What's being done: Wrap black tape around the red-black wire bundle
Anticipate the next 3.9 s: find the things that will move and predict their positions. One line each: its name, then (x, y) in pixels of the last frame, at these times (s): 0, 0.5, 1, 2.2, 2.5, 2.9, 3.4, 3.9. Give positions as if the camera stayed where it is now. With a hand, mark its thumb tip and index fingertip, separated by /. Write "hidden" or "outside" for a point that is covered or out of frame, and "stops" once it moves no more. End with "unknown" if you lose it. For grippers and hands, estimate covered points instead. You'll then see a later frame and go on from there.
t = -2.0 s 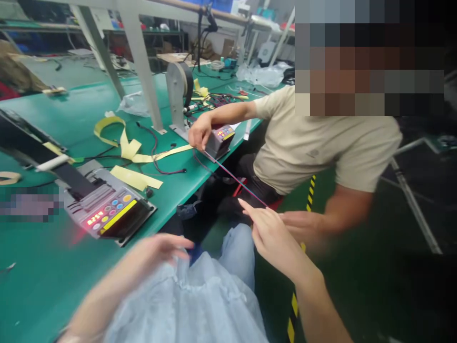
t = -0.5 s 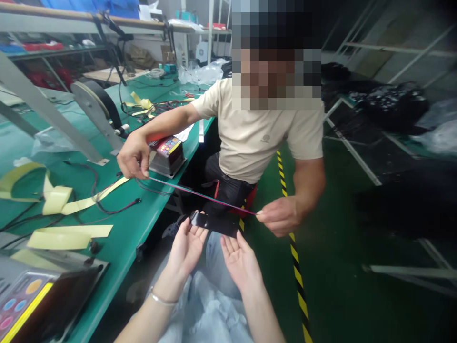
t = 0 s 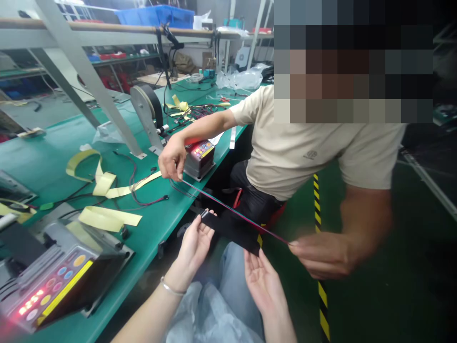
black tape strip: (231, 232) (233, 225) (234, 223) (240, 220) (239, 218) (241, 222) (238, 221) (236, 222)
left hand: (201, 216)/(207, 209) (200, 210)/(203, 201) (203, 206)/(208, 199) (207, 202)/(210, 195) (206, 201)/(209, 194) (205, 198)/(210, 191) (203, 195)/(209, 189) (198, 197)/(204, 194)
right hand: (256, 251)/(253, 242) (268, 248)/(265, 237) (269, 247)/(271, 243) (280, 243)/(281, 240) (276, 244)/(279, 242) (273, 246)/(275, 239) (271, 247)/(273, 239) (269, 246)/(271, 239)

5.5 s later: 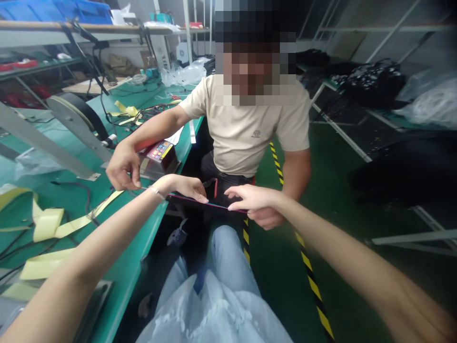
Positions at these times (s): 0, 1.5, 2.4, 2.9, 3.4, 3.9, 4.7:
black tape strip: (212, 205) (202, 206) (200, 207) (203, 206) (213, 211) (213, 213) (208, 211)
left hand: (206, 206)/(207, 201) (246, 217)/(253, 223) (240, 223)/(249, 223) (232, 211)/(232, 213) (220, 214)/(227, 211) (214, 219)/(213, 217) (200, 212)/(198, 212)
right hand: (233, 192)/(235, 181) (251, 220)/(250, 218) (248, 223)/(246, 220) (240, 218)/(238, 215) (239, 220)/(238, 218) (226, 218)/(228, 217) (221, 212)/(215, 210)

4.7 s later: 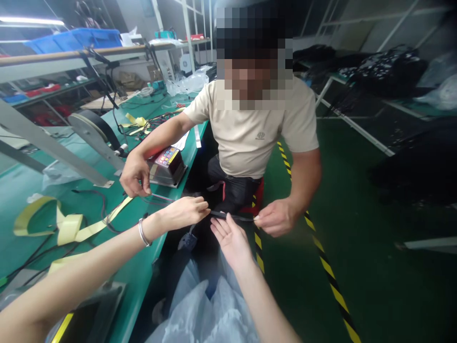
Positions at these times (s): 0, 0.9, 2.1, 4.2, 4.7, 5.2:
red-black wire bundle: (203, 210) (199, 211) (200, 209) (208, 204) (212, 205) (206, 211)
left hand: (206, 214)/(204, 215) (188, 210)/(191, 209) (178, 209)/(181, 197) (202, 208)/(208, 194) (210, 198)/(214, 204) (205, 212)/(205, 212)
right hand: (228, 214)/(222, 213) (213, 211)/(207, 210) (217, 234)/(217, 225) (245, 202)/(246, 203) (253, 203)/(259, 207) (244, 210)/(243, 209)

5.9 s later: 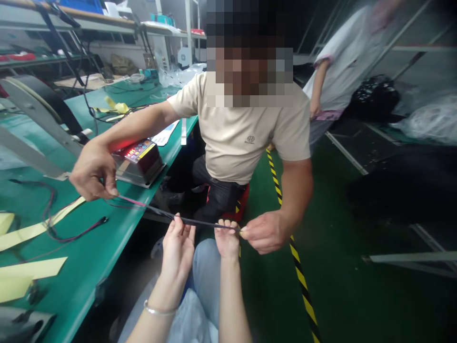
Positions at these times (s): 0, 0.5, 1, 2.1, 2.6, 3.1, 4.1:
black tape strip: (193, 222) (187, 223) (188, 221) (185, 229) (176, 238) (186, 226) (183, 228)
red-black wire bundle: (182, 220) (178, 220) (179, 217) (176, 225) (169, 234) (180, 223) (173, 225)
left hand: (179, 220)/(178, 215) (160, 215)/(168, 211) (150, 205)/(153, 205) (146, 207)/(152, 206) (134, 218)/(129, 212) (152, 220)/(145, 213) (135, 216)/(142, 217)

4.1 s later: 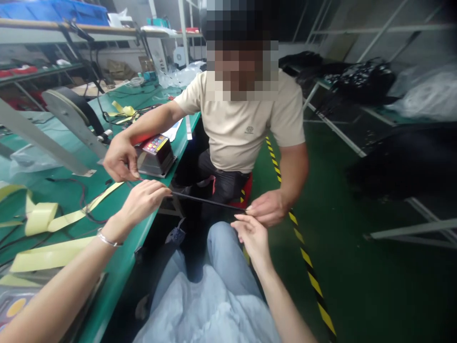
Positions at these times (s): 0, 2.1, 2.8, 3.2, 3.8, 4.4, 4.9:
black tape strip: (204, 200) (202, 194) (196, 192) (195, 192) (191, 191) (189, 193) (204, 193)
red-black wire bundle: (195, 198) (194, 192) (189, 191) (188, 191) (183, 191) (180, 192) (195, 191)
left hand: (166, 191)/(170, 194) (168, 187)/(162, 185) (166, 185)/(165, 187) (164, 186)/(161, 187) (163, 185)/(162, 187) (158, 184)/(169, 187) (172, 187)/(174, 189)
right hand: (236, 218)/(236, 216) (234, 201)/(238, 201) (204, 190)/(209, 197) (196, 192)/(199, 196) (175, 187)/(177, 195) (178, 190)/(182, 197) (235, 199)/(238, 201)

